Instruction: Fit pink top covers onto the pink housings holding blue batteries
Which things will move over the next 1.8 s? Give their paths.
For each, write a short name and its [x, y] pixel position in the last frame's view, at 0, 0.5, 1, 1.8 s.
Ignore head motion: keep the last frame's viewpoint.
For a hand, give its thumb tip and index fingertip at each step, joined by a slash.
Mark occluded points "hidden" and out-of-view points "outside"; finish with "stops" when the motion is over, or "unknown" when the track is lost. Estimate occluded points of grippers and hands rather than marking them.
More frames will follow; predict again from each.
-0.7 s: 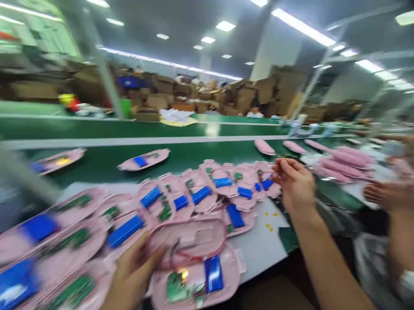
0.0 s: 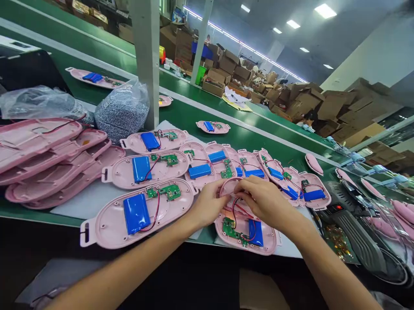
pink housing with blue battery: [246, 231] [246, 231] [246, 231] [250, 239]
pink top cover: [234, 195] [234, 196] [232, 195] [248, 223]
left hand: [234, 197]/[240, 185] [233, 198]/[240, 190] [231, 199]/[241, 189] [232, 220]/[249, 218]
right hand: [241, 192]/[236, 195] [242, 190]/[238, 189] [241, 192]/[236, 191] [251, 231]/[248, 226]

